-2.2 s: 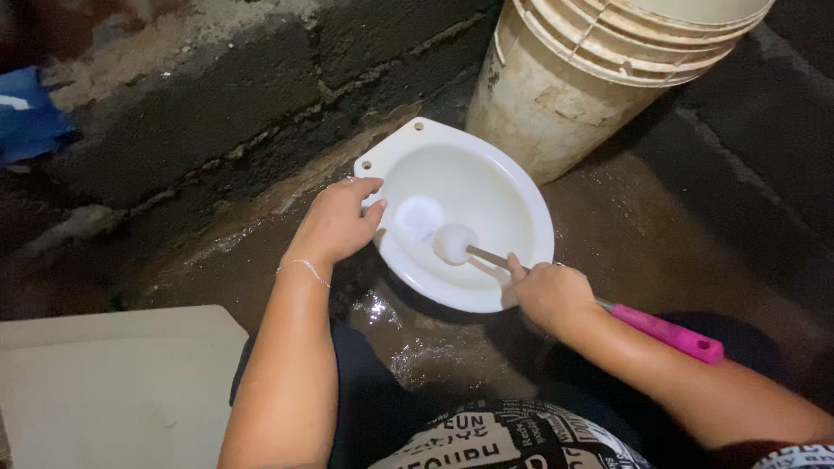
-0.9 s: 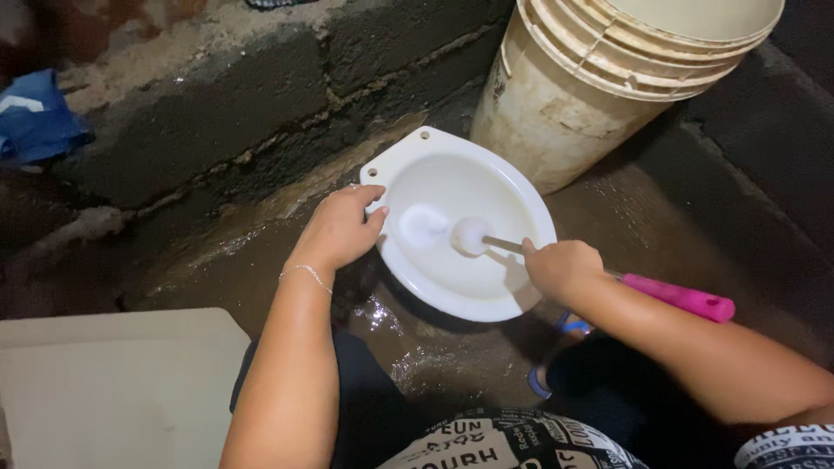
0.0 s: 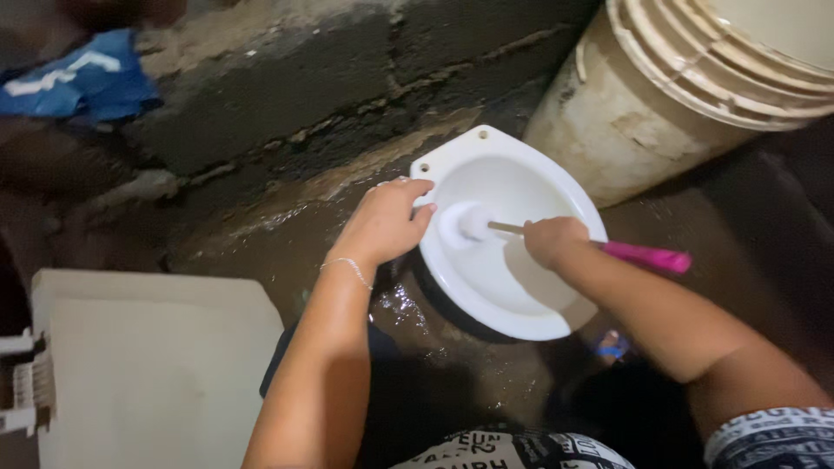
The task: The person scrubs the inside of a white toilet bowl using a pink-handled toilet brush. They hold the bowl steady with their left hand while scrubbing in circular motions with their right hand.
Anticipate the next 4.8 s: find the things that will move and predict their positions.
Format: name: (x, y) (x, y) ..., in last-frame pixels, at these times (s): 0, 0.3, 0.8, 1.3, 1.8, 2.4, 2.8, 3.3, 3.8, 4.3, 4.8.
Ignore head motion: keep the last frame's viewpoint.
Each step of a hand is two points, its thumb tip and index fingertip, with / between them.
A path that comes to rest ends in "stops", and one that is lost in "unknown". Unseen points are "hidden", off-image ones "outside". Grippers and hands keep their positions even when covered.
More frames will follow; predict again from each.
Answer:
pink-handled toilet brush: (571, 241) (665, 244) (560, 259) (549, 270) (621, 336) (532, 268) (609, 335) (573, 293) (533, 268) (620, 351) (534, 270)
right hand: (528, 230)/(538, 239) (600, 237)/(605, 241) (517, 244)/(528, 250) (505, 249)/(515, 266) (568, 317)/(551, 281) (495, 254)/(504, 260) (564, 320)/(546, 285) (522, 274)/(526, 267) (500, 264)/(492, 248) (574, 335)/(554, 292) (498, 261)/(501, 259)

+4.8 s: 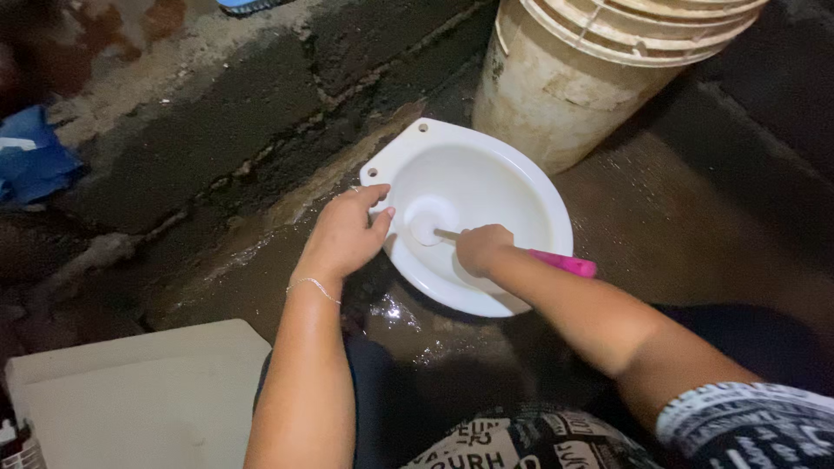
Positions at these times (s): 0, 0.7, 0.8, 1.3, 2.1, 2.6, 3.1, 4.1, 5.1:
pink-handled toilet brush: (506, 249) (593, 300) (608, 307) (515, 246) (585, 297) (518, 248) (502, 245) (519, 258) (545, 280)
right hand: (469, 248)/(474, 245) (544, 297)/(518, 265) (561, 311)/(529, 270) (472, 239)/(482, 244) (548, 297)/(512, 264) (485, 248)/(476, 239) (472, 251)/(472, 250) (471, 240)/(485, 254) (506, 278)/(493, 246)

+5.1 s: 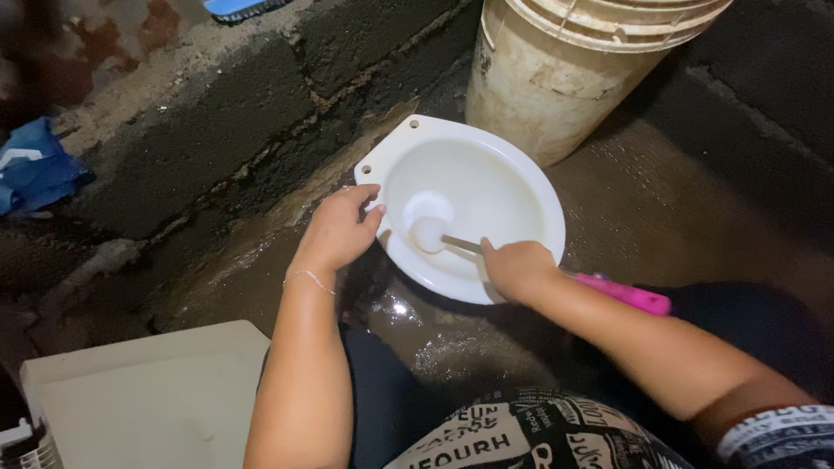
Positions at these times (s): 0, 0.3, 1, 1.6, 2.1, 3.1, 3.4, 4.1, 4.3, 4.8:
pink-handled toilet brush: (541, 268) (506, 250) (544, 272) (536, 266) (530, 262) (532, 265) (513, 255) (543, 277) (517, 257) (544, 277)
right hand: (502, 268)/(488, 238) (472, 251)/(470, 230) (506, 271)/(492, 241) (490, 261)/(484, 239) (486, 256)/(485, 242) (497, 264)/(482, 241) (476, 251)/(477, 245) (508, 274)/(493, 248) (477, 252)/(479, 244) (507, 282)/(490, 252)

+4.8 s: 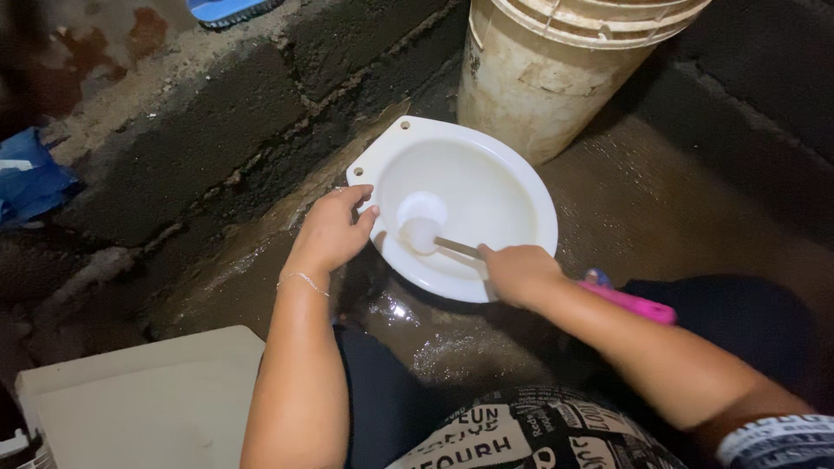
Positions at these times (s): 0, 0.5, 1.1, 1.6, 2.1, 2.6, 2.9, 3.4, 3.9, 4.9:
pink-handled toilet brush: (538, 274) (515, 256) (563, 283) (510, 249) (552, 276) (513, 248) (508, 251) (555, 284) (503, 240) (504, 242)
left hand: (374, 210)/(368, 187) (376, 208)/(371, 185) (375, 197)/(362, 181) (369, 196)/(360, 182) (373, 202)/(357, 183) (373, 193)/(362, 178) (372, 192)/(353, 169) (369, 191)/(353, 172) (372, 190)/(357, 173) (374, 190)/(361, 177)
right hand: (502, 280)/(485, 250) (478, 256)/(472, 243) (525, 283)/(499, 257) (479, 245)/(466, 237) (511, 273)/(495, 257) (481, 248)/(467, 237) (475, 248)/(470, 242) (515, 276)/(493, 254) (472, 241)/(468, 237) (474, 240)/(465, 235)

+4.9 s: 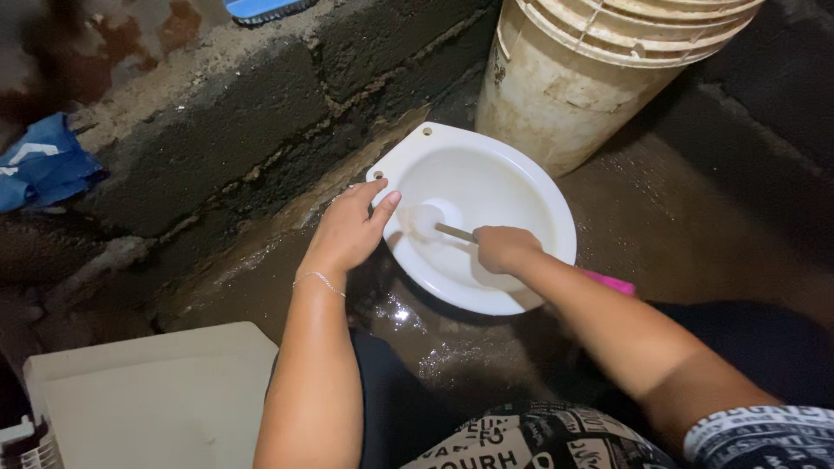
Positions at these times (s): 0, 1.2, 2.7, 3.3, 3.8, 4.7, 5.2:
pink-handled toilet brush: (520, 254) (516, 256) (557, 274) (508, 246) (562, 271) (536, 253) (536, 250)
right hand: (489, 251)/(480, 245) (488, 252)/(478, 246) (513, 267)/(494, 247) (480, 246)/(479, 245) (512, 261)/(494, 242) (501, 248)/(482, 238) (500, 244)/(481, 229)

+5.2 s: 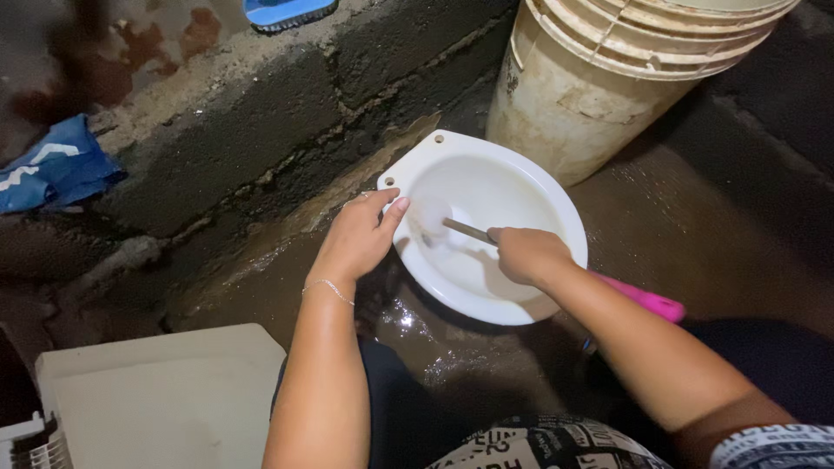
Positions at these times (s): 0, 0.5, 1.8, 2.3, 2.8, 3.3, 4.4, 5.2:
pink-handled toilet brush: (547, 261) (527, 262) (578, 300) (544, 274) (546, 281) (571, 295) stops
right hand: (511, 254)/(491, 238) (499, 259)/(487, 252) (532, 292)/(512, 270) (502, 267)/(493, 251) (500, 267)/(499, 262) (525, 288)/(509, 268) (540, 295)/(510, 266) (529, 287)/(512, 267)

